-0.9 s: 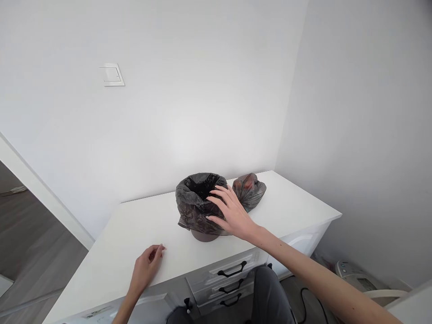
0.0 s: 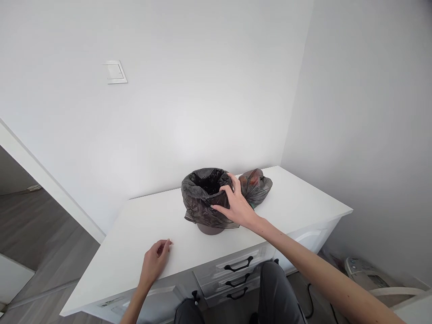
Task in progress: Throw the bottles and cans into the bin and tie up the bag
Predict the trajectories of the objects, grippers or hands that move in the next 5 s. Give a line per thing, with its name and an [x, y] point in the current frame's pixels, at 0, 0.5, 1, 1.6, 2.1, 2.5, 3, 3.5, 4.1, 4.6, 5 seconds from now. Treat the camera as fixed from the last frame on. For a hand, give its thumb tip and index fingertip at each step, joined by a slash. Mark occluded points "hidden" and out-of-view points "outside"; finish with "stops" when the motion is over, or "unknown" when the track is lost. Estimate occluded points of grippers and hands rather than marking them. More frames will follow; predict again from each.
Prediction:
small bin lined with a black bag: [209, 201] [213, 206] [271, 183] [296, 196] stops
loose black plastic bag: [255, 187] [255, 187] [255, 187] [255, 187] [255, 187] [255, 187] [255, 187] [247, 191] [232, 215] [222, 225] [219, 227]
left hand: [170, 242]/[172, 247] [169, 242]/[171, 247] [169, 242]/[171, 248] [168, 243]/[171, 248] [168, 244]/[171, 248] [168, 243]/[170, 248] [168, 244]/[171, 248] [168, 243]/[171, 248] [169, 243]/[171, 249] [174, 245]/[176, 249] [208, 255]/[212, 247]
right hand: [215, 206]/[219, 193] [217, 206]/[225, 197] [282, 192]/[292, 182] [303, 198]/[311, 190] [298, 197]/[308, 187] [292, 206]/[291, 196] [245, 216]/[240, 209] [242, 213]/[239, 206] [236, 232]/[228, 225] [228, 244]/[221, 241] [223, 248]/[218, 245]

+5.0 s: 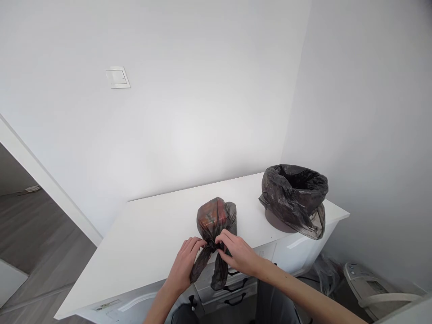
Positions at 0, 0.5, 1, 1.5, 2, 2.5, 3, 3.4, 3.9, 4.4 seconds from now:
loose black plastic bag: [216, 224] [211, 229] [207, 232] [207, 235] [212, 236] [206, 235] [210, 230] [209, 229] [206, 232] [206, 232]
orange soda can: hidden hidden hidden hidden hidden [205, 250] [202, 245] [173, 247] [140, 231] [145, 227]
left hand: [206, 255]/[210, 248] [209, 255]/[209, 254] [185, 244]/[183, 248] [193, 251]/[182, 247] [193, 253]/[193, 253] [206, 260]/[212, 254] [210, 248]/[199, 238] [173, 254]/[163, 243] [150, 223]/[136, 222] [148, 226]/[128, 225]
right hand: [221, 249]/[216, 246] [217, 252]/[212, 251] [230, 224]/[225, 217] [224, 248]/[220, 236] [235, 228]/[236, 232] [229, 223]/[228, 228] [230, 222]/[228, 226] [234, 219]/[234, 223] stops

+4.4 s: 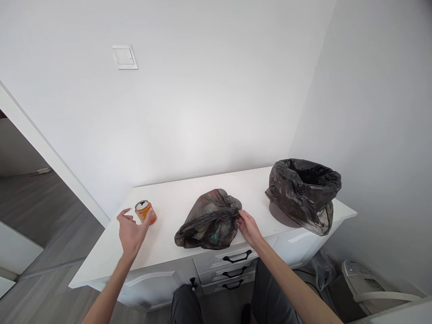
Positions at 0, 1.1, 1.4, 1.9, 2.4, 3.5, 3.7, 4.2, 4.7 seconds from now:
clear plastic bottle with teal cap: hidden [202, 220] [199, 225] [200, 222] [128, 233] [137, 213] [143, 209] stops
left hand: [153, 211]/[132, 210] [188, 231]/[190, 223] [192, 234]/[188, 228] [191, 229]/[188, 225] [120, 218]/[112, 214] [153, 217]/[125, 213] [166, 220]/[158, 214] [219, 227]/[218, 225] [223, 235]/[216, 226]

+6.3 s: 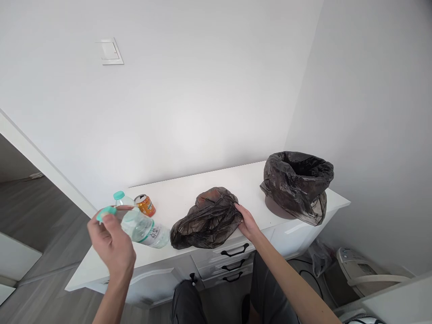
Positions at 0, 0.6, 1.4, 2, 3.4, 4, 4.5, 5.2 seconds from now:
loose black plastic bag: [208, 219] [208, 219] [209, 219] [210, 215] [209, 224] [210, 225] [205, 229] [201, 239]
clear plastic bottle with teal cap: [140, 228] [122, 232] [111, 230] stops
left hand: [108, 216]/[110, 209] [133, 222]/[111, 220] [126, 231]/[89, 233] [211, 212]/[214, 204] [149, 214]/[158, 205] [148, 217]/[156, 209] [198, 218]/[201, 214] [184, 237]/[188, 225]
right hand: [236, 205]/[232, 204] [236, 205]/[233, 205] [236, 205]/[232, 205] [237, 204]/[233, 203] [237, 206]/[233, 204] [237, 206]/[233, 205] [226, 235]/[225, 232] [213, 231]/[211, 214]

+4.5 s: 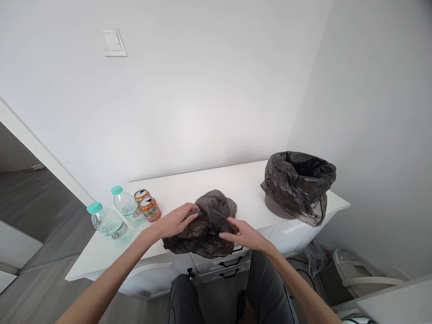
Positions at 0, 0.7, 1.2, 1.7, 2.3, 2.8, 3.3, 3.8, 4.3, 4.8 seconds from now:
loose black plastic bag: [205, 226] [200, 235] [208, 224] [212, 221] [215, 216] [217, 212] [215, 213] [219, 224] [218, 235] [215, 228]
left hand: [198, 215]/[201, 211] [183, 233]/[187, 221] [205, 232]/[208, 217] [209, 259]/[214, 231] [210, 222]/[212, 215] [210, 218]/[213, 211] [209, 221]/[214, 212] [209, 220]/[214, 212] [201, 250]/[206, 224] [188, 253]/[206, 238]
right hand: [224, 233]/[224, 229] [212, 228]/[210, 211] [221, 218]/[222, 205] [234, 217]/[229, 205] [228, 240]/[223, 228] [243, 242]/[252, 229] unknown

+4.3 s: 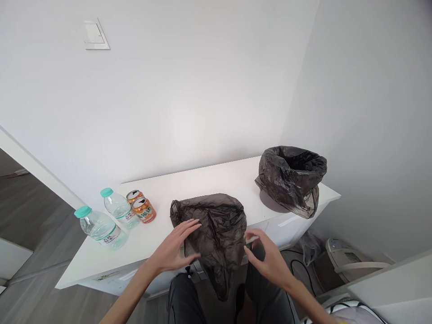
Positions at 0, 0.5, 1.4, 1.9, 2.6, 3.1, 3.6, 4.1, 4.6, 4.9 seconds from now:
loose black plastic bag: [213, 234] [211, 227] [207, 217] [212, 228] [204, 222] [203, 223] [203, 221] [203, 221] [202, 220] [200, 219]
left hand: [197, 250]/[201, 224] [184, 254]/[202, 237] [219, 228]/[223, 211] [210, 232]/[220, 225] [198, 250]/[202, 231] [186, 236]/[191, 236] [186, 224]/[193, 208] [194, 223]/[197, 210] [198, 223]/[203, 208] [194, 234]/[197, 216]
right hand: [248, 250]/[247, 235] [252, 232]/[233, 220] [240, 213]/[241, 207] [227, 229]/[220, 217] [208, 208]/[208, 205] [218, 232]/[212, 219] [215, 214]/[211, 202] [199, 221]/[195, 211] [201, 219]/[197, 210] [197, 232]/[195, 217]

